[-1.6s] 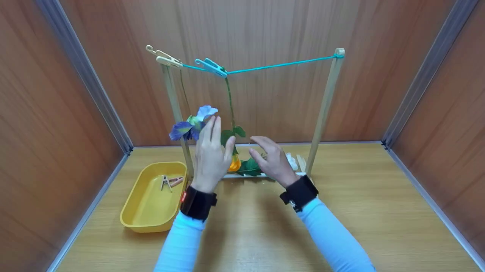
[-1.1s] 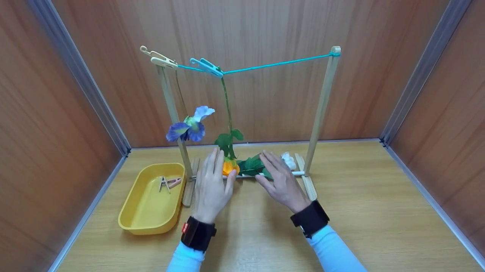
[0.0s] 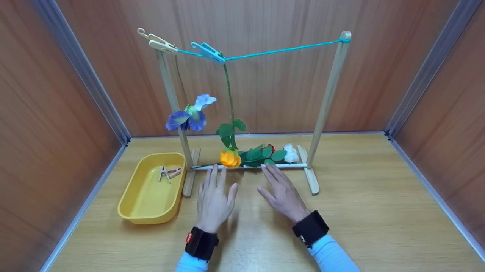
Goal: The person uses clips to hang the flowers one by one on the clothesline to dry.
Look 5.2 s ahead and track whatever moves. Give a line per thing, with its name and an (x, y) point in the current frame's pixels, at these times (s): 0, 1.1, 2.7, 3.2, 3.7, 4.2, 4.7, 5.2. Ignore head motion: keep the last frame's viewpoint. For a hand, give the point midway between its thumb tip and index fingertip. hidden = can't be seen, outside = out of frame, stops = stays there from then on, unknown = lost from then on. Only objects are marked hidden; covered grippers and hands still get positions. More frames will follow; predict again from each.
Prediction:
pale whitish clothespin: (164, 174) (164, 174) hidden hidden hidden hidden (212, 174) (242, 184)
left hand: (227, 176) (206, 173) unknown
right hand: (258, 177) (232, 174) (227, 175) (223, 178) (220, 181) (228, 182) (242, 179) (244, 182)

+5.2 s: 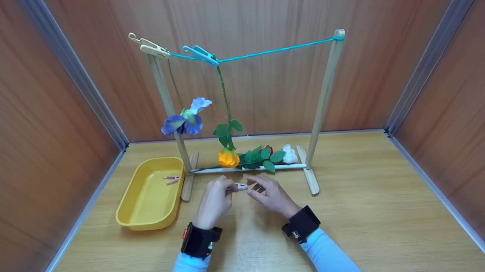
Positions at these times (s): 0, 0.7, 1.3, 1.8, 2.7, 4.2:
pale whitish clothespin: (240, 187) (248, 186) (245, 187) (245, 189) (249, 194) (250, 195)
left hand: (231, 191) (237, 189) (239, 186) (240, 191) (244, 196) (245, 198)
right hand: (243, 184) (244, 187) (242, 187) (244, 190) (253, 169) (251, 164)

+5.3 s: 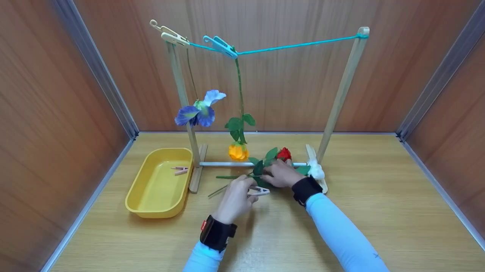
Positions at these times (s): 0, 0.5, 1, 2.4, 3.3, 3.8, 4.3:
red rose with leafy stem: (263, 166) (265, 162) (265, 162) (265, 157) (264, 158) (264, 157) (265, 165)
white rose with leafy stem: (282, 174) (281, 167) (282, 167) (275, 165) (274, 167) (273, 167) (273, 172)
right hand: (259, 175) (262, 167) (262, 165) (265, 154) (263, 156) (264, 154) (260, 164)

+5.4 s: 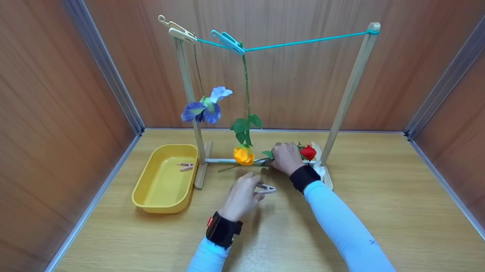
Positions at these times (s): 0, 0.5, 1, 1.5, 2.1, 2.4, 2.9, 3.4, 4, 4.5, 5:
pale whitish clothespin: (266, 189) (267, 190) (266, 189) (266, 189) (266, 189) (266, 190) (266, 189) (267, 190) (263, 194) (258, 190) (256, 188)
red rose with leafy stem: (276, 157) (280, 147) (275, 153) (278, 154) (285, 154) (288, 152) (289, 136) (288, 160) (283, 186) (280, 190) (280, 191)
white rose with leafy stem: (283, 166) (283, 155) (281, 165) stops
left hand: (261, 192) (261, 192) (261, 192) (261, 192) (261, 192) (261, 192) (261, 192) (262, 194) (257, 196) (253, 193) (251, 192)
right hand: (269, 161) (275, 144) (265, 155) (269, 157) (273, 159) (269, 159) (273, 143) (264, 158) (260, 187) (262, 189) (267, 185)

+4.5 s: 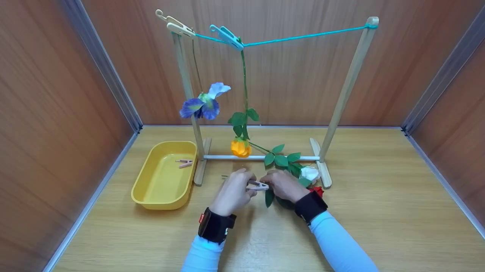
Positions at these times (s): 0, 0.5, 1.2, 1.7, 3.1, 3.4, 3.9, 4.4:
pale whitish clothespin: (258, 186) (256, 184) (253, 182) (253, 182) (254, 169) (257, 165) (262, 148) (268, 124)
red rose with leafy stem: (279, 186) (279, 186) (280, 187) (279, 188) (282, 169) (284, 165) (286, 156) (290, 145)
left hand: (252, 189) (250, 188) (248, 186) (248, 186) (250, 170) (253, 166) (257, 149) (263, 127)
right hand: (261, 185) (266, 180) (273, 184) (276, 187) (277, 171) (279, 167) (282, 159) (284, 149)

